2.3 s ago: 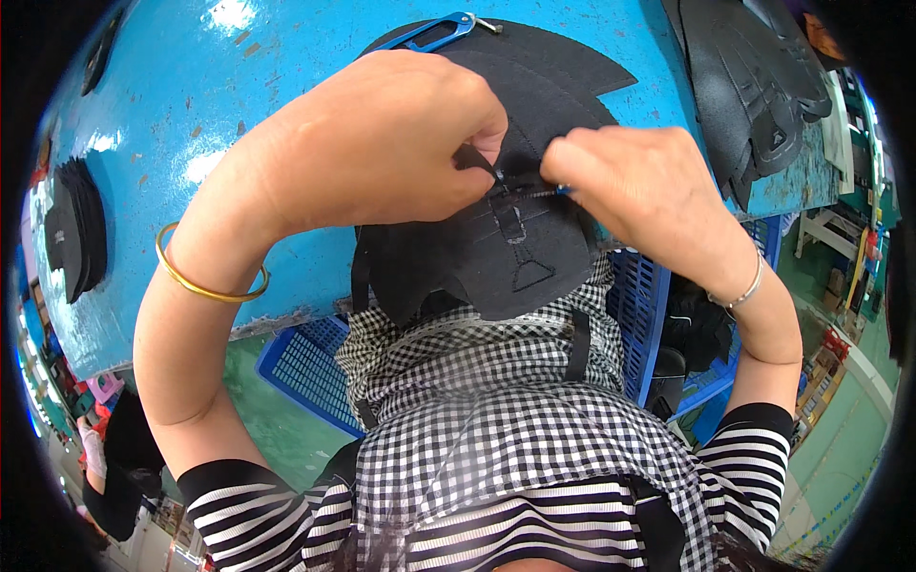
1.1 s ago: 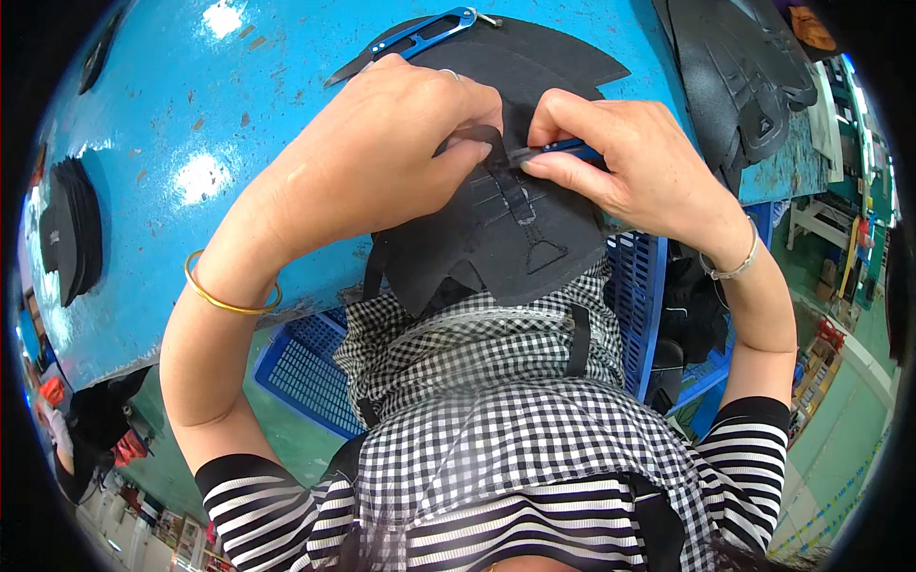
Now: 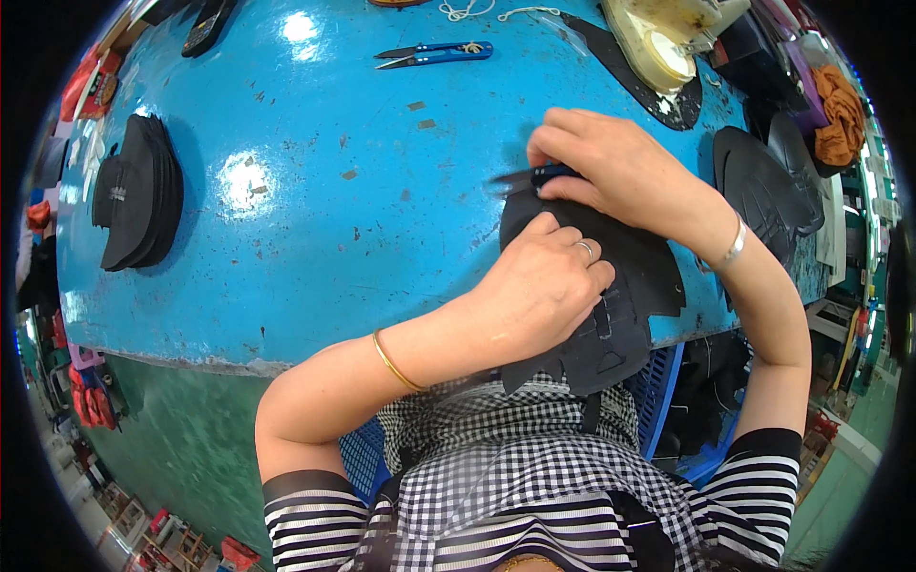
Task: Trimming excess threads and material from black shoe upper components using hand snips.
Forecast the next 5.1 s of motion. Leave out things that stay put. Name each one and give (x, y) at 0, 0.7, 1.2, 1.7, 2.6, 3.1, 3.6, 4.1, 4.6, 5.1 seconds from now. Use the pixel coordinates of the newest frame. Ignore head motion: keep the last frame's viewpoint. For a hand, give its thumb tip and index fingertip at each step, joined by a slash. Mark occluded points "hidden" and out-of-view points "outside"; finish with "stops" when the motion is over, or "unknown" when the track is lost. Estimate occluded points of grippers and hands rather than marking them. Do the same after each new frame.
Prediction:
blue thread snips: (535, 177) (615, 291) (611, 276) (555, 333) (629, 300) (663, 284) (642, 284) (604, 316) (597, 275) (597, 250)
long black strap: (567, 275) (566, 268) (566, 264) (480, 290) (465, 310) (449, 336) (449, 338) (454, 346) (453, 328) (445, 319)
black shoe upper: (601, 286) (570, 272) (565, 277) (561, 267) (729, 231) stops
left hand: (588, 296)/(591, 285) (565, 274)/(570, 265) (561, 272)/(568, 262) (554, 194)/(559, 199) (526, 241)/(515, 233) (565, 304)/(561, 290) (564, 294)/(562, 277) (566, 295)/(563, 276) (555, 259)/(550, 245) (553, 239)/(551, 225)
right hand: (555, 188)/(553, 161) (619, 299)/(630, 289) (601, 295)/(618, 273) (580, 341)/(586, 319) (795, 271)/(783, 252) (656, 294)/(659, 282) (638, 296)/(642, 287) (613, 316)/(618, 305) (602, 285)/(614, 269) (603, 264)/(618, 242)

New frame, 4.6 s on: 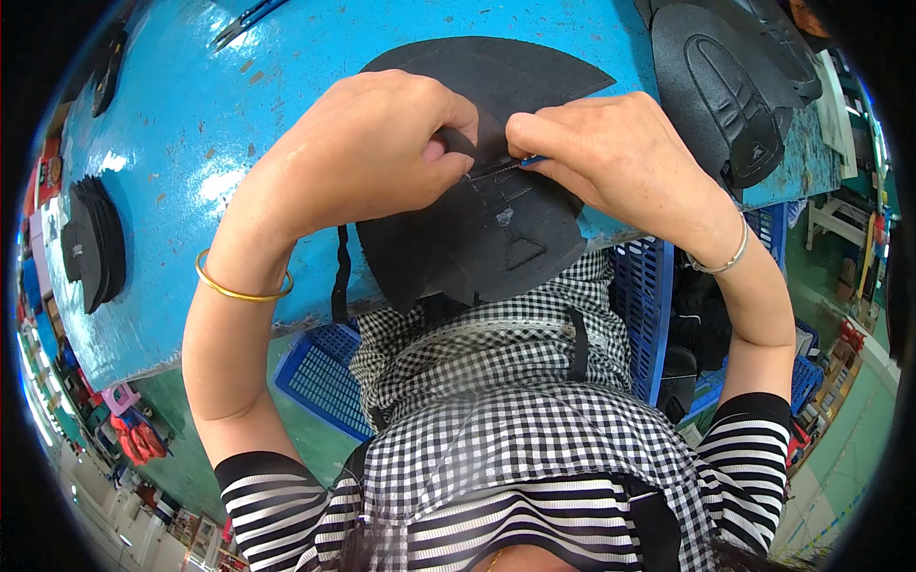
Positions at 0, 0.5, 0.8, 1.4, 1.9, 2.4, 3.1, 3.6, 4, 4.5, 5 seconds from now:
blue thread snips: (521, 163) (507, 129) (484, 231) (446, 236) (444, 185) (477, 204) (526, 233) hidden (449, 199) (490, 242) (489, 258)
long black strap: (342, 272) (330, 263) (350, 295) (331, 234) (365, 279) (393, 264) (383, 263) (376, 248) (375, 247) (366, 241) (354, 232)
black shoe upper: (490, 174) (466, 158) (470, 156) (466, 130) (465, 113) (701, 65) (707, 77) stops
black shoe upper: hidden hidden hidden hidden hidden (477, 158) (458, 148) (472, 154) (445, 129) (476, 141) (472, 148)
left hand: (453, 155)/(445, 141) (439, 131)/(436, 116) (400, 171)/(397, 160) (354, 221)/(354, 217) (401, 270)/(402, 258) (424, 265)/(425, 254) (421, 258)/(422, 245) (408, 240)/(414, 225) (409, 239)/(414, 221) (398, 232)/(397, 209) (386, 225)/(387, 203)
right hand: (533, 175)/(541, 150) (518, 144)/(537, 113) (523, 238)/(504, 203) (470, 242)/(474, 210) (473, 193)/(470, 164) (780, 96)/(762, 76) (518, 234)/(474, 175) unknown

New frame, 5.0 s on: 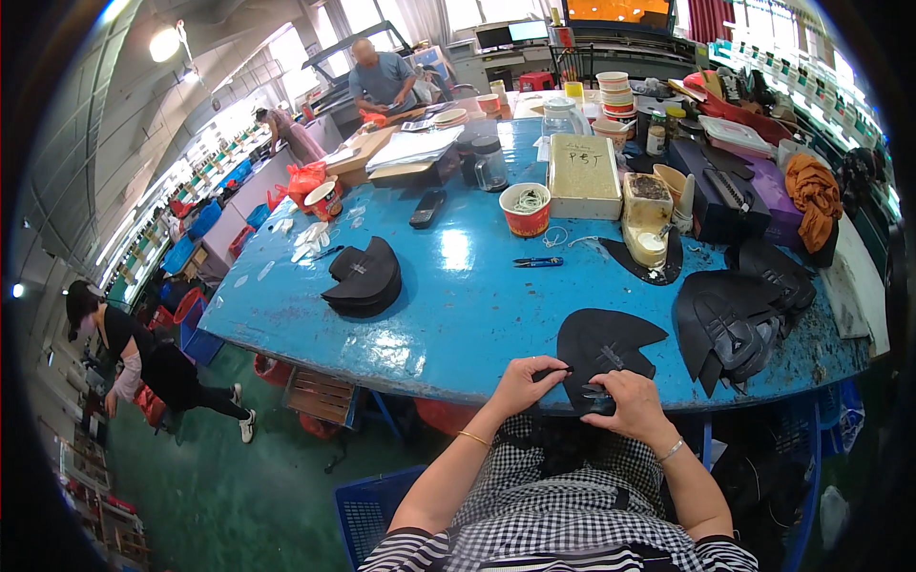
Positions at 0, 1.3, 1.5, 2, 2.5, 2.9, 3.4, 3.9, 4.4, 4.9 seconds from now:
blue thread snips: (600, 396) (641, 365) (633, 389) (635, 366) (616, 390) (615, 380) (608, 360) (620, 405) (607, 426) (626, 387)
long black strap: (545, 373) (509, 382) (513, 367) (583, 377) (587, 376) (576, 365) (526, 389) (525, 401) (520, 401) hidden
black shoe upper: (605, 353) (593, 370) (593, 385) (598, 389) (602, 388) (596, 389) (589, 390) (596, 387) (590, 382) (590, 373)
left hand: (561, 375)/(564, 368) (534, 354)/(533, 353) (549, 337)/(546, 335) (586, 387)/(586, 382) (593, 383)/(588, 376) (582, 370)/(578, 362) (579, 368)/(580, 363) (584, 365)/(584, 361) (583, 360)/(582, 354) (526, 420)/(535, 418)
right hand: (591, 414)/(599, 384) (631, 375)/(631, 354) (627, 393)/(640, 374) (630, 371)/(633, 368) (627, 388)/(627, 379) (620, 379)/(622, 369) (606, 366)/(615, 357) (622, 394)/(617, 384) (622, 426)/(605, 398) (623, 394)/(618, 373)

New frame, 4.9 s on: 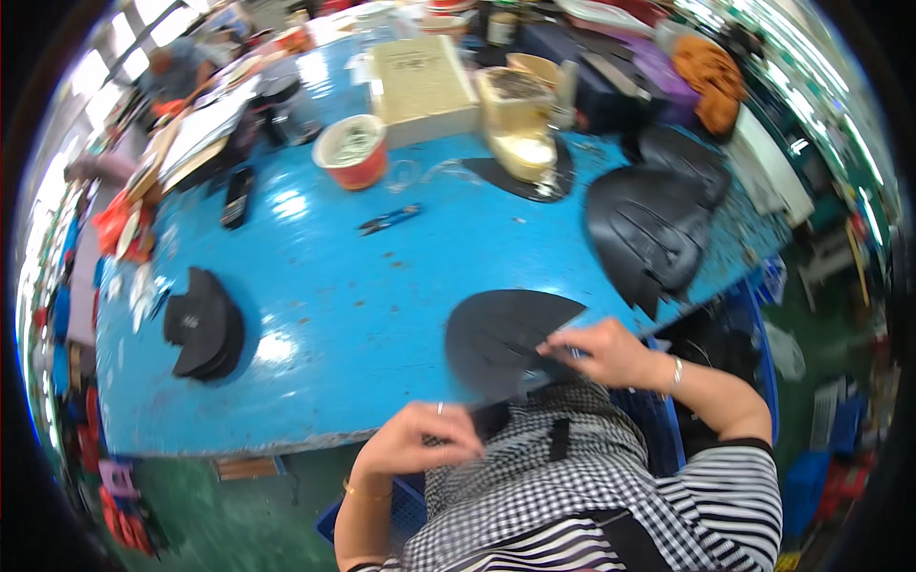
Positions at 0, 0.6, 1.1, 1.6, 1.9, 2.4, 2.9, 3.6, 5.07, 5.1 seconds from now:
blue thread snips: (567, 353) (683, 275) (641, 262) (597, 250) (575, 269) (632, 233) (632, 233) (632, 233) (498, 246) (483, 248)
black shoe upper: (511, 340) (638, 253) (645, 242) hidden hidden hidden hidden hidden hidden hidden
stack of black shoe uppers: (647, 236) (647, 236) (647, 236) (608, 323) (585, 347) (531, 355) (453, 276) (454, 293) (323, 336) (323, 336)
left hand: (474, 451)/(482, 444) (580, 346)/(610, 310) (624, 322)/(655, 291) (582, 370)/(596, 314) (578, 360)/(567, 303) (497, 385)/(489, 346) (439, 367)/(400, 324) (445, 385)/(299, 322) (297, 351)/(248, 340) (312, 350)/(262, 332)
right hand: (567, 362)/(553, 340) (680, 285)/(674, 261) (659, 165)/(673, 176) (602, 254)/(597, 261) (581, 274)/(569, 282) (633, 250)/(636, 217) (528, 345)/(524, 285) (516, 328)/(535, 245) (528, 251)/(524, 241) (506, 252)/(501, 242)

